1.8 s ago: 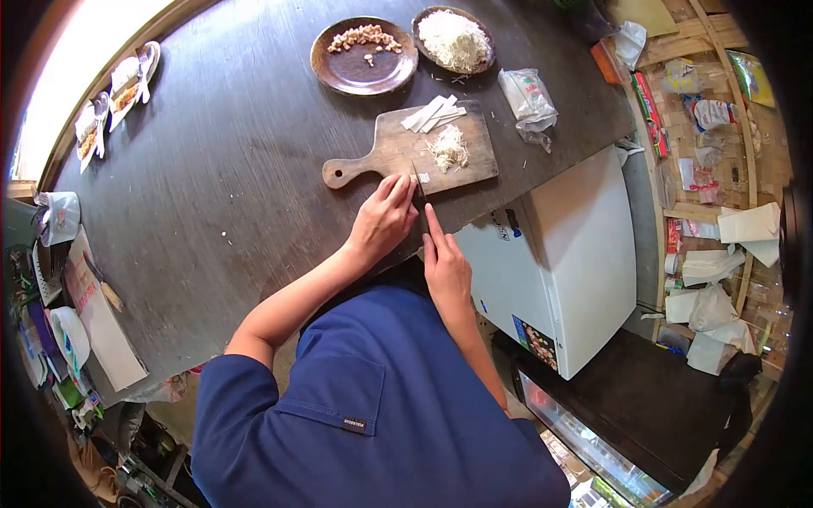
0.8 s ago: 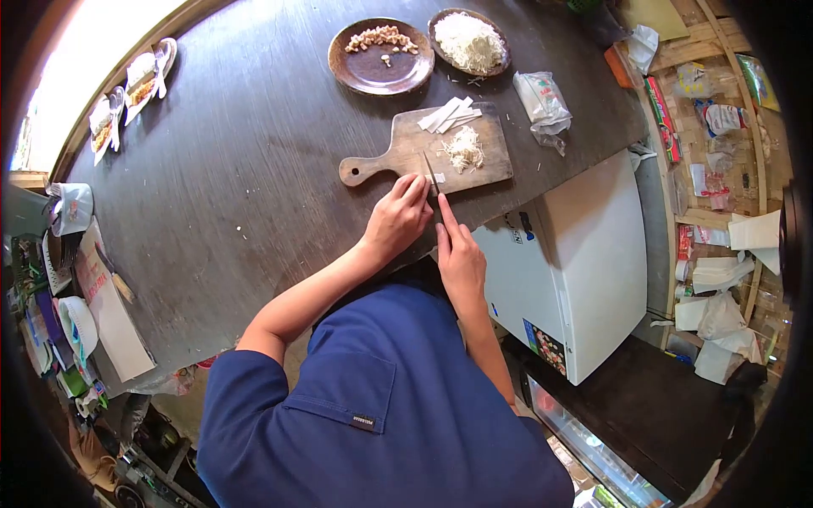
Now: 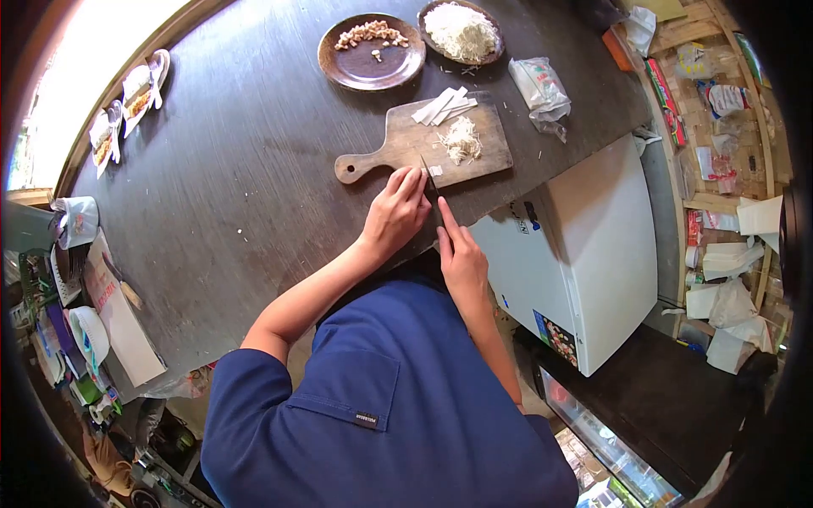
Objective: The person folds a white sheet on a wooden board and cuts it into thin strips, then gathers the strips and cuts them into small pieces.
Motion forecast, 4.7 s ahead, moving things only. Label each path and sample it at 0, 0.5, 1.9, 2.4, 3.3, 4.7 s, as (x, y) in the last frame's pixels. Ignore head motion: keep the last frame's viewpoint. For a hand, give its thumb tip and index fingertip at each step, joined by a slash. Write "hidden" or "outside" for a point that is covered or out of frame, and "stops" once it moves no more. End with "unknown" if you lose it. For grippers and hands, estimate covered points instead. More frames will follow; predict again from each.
kitchen knife with dark handle: (437, 192) (437, 192) (467, 195) (458, 179) (452, 180) (460, 194)
left hand: (424, 201)/(424, 173) (421, 194)/(424, 173) (434, 181)/(440, 167) (430, 184)/(440, 168) (426, 187)/(435, 168) (431, 183)/(434, 172)
right hand: (440, 231)/(444, 198) (440, 231)/(442, 198) (479, 228)/(474, 200) (467, 211)/(460, 183) (463, 211)/(457, 184) (470, 226)/(466, 198)

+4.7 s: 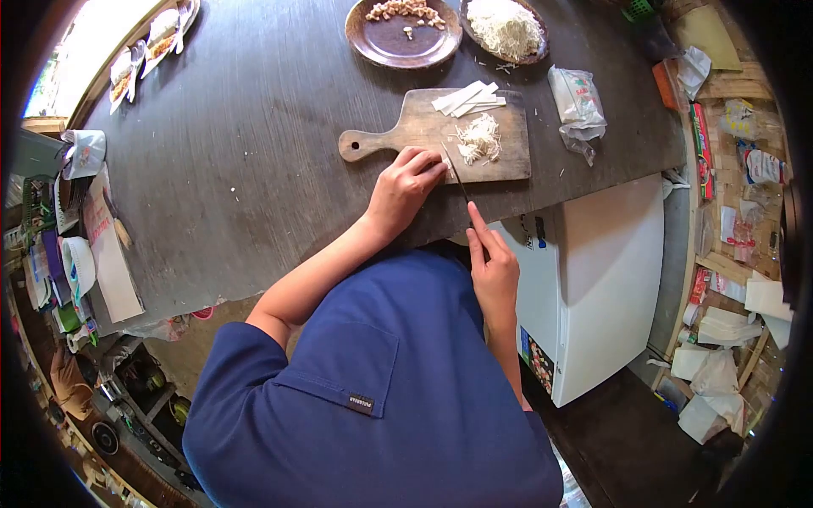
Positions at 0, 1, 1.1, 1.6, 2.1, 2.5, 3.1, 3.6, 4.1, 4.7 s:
kitchen knife with dark handle: (466, 196) (461, 195) (461, 195) (459, 191) (458, 189) (455, 178) (458, 192) stops

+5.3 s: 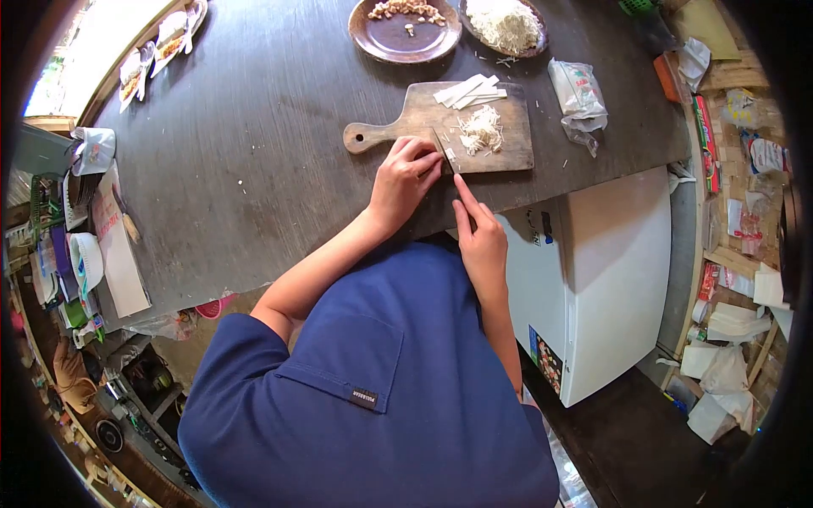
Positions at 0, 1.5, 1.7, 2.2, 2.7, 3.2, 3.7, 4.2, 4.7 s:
kitchen knife with dark handle: (453, 171) (461, 173) (466, 187) (465, 194) (459, 177) (474, 175) (485, 173) (489, 180) (485, 173)
left hand: (439, 167)/(441, 157) (436, 166)/(438, 154) (436, 166)/(438, 155) (437, 168)/(440, 156) (436, 165)/(439, 153) (408, 135)/(408, 119) (462, 93)/(454, 73) (476, 90)/(467, 81) (475, 87)/(472, 79)
right hand: (456, 204)/(458, 175) (462, 203)/(466, 174) (468, 219)/(471, 191) (467, 225)/(468, 198) (463, 207)/(463, 183) (471, 208)/(473, 183) (483, 205)/(488, 179) (488, 210)/(493, 184) (484, 198)/(487, 173)

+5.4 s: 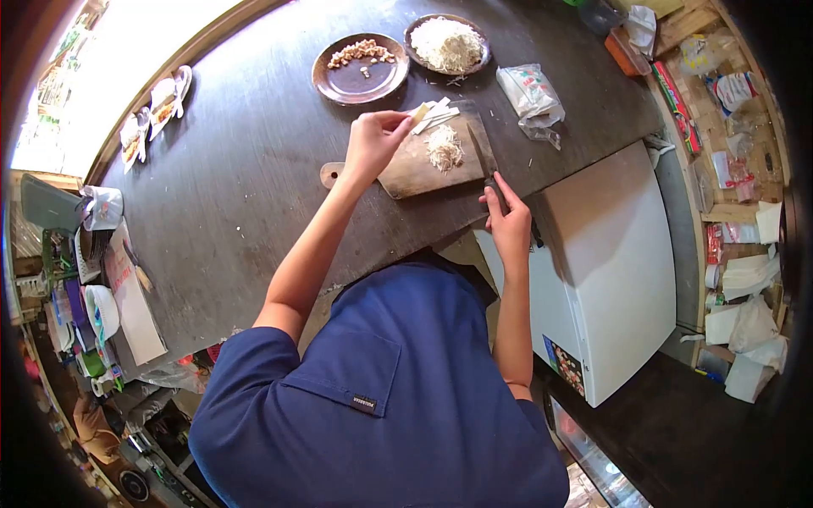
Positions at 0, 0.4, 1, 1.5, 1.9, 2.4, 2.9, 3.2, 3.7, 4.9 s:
kitchen knife with dark handle: (489, 175) (482, 175) (481, 188) (463, 199) (462, 205) (465, 202) (473, 210) (472, 202) (466, 206) (449, 205)
long folded white strip: (418, 114) (416, 133) (427, 136) (424, 151) (430, 143) (432, 140) (423, 144) (412, 163) (413, 157) (409, 167)
left hand: (415, 122)/(413, 122) (418, 141)/(414, 137) (424, 139)/(420, 138) (416, 155)/(407, 145) (423, 159)/(418, 152) (420, 152)/(414, 146) (413, 155)/(418, 143) (400, 172)/(401, 158) (412, 169)/(415, 153) (409, 183)/(421, 166)
right hand: (486, 189)/(495, 173) (477, 186)/(487, 170) (477, 202)/(486, 186) (463, 215)/(470, 200) (462, 219)/(470, 204) (469, 215)/(476, 202) (479, 226)/(486, 214) (476, 217)/(481, 203) (472, 218)/(477, 205) (451, 226)/(455, 205)

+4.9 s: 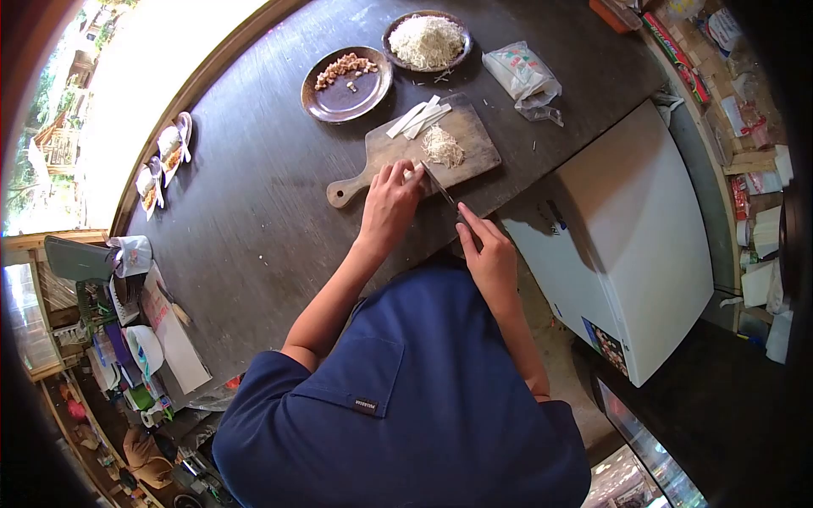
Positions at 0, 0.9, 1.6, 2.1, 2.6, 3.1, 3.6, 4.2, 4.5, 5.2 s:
right hand: (459, 225)/(460, 204) (452, 212)/(454, 196) (460, 221)/(462, 205) (459, 217)/(461, 201) (461, 221)/(463, 206) (462, 223)/(464, 205) (454, 213)/(455, 197) (463, 224)/(464, 207) (452, 210)/(454, 194) (454, 217)/(457, 201)

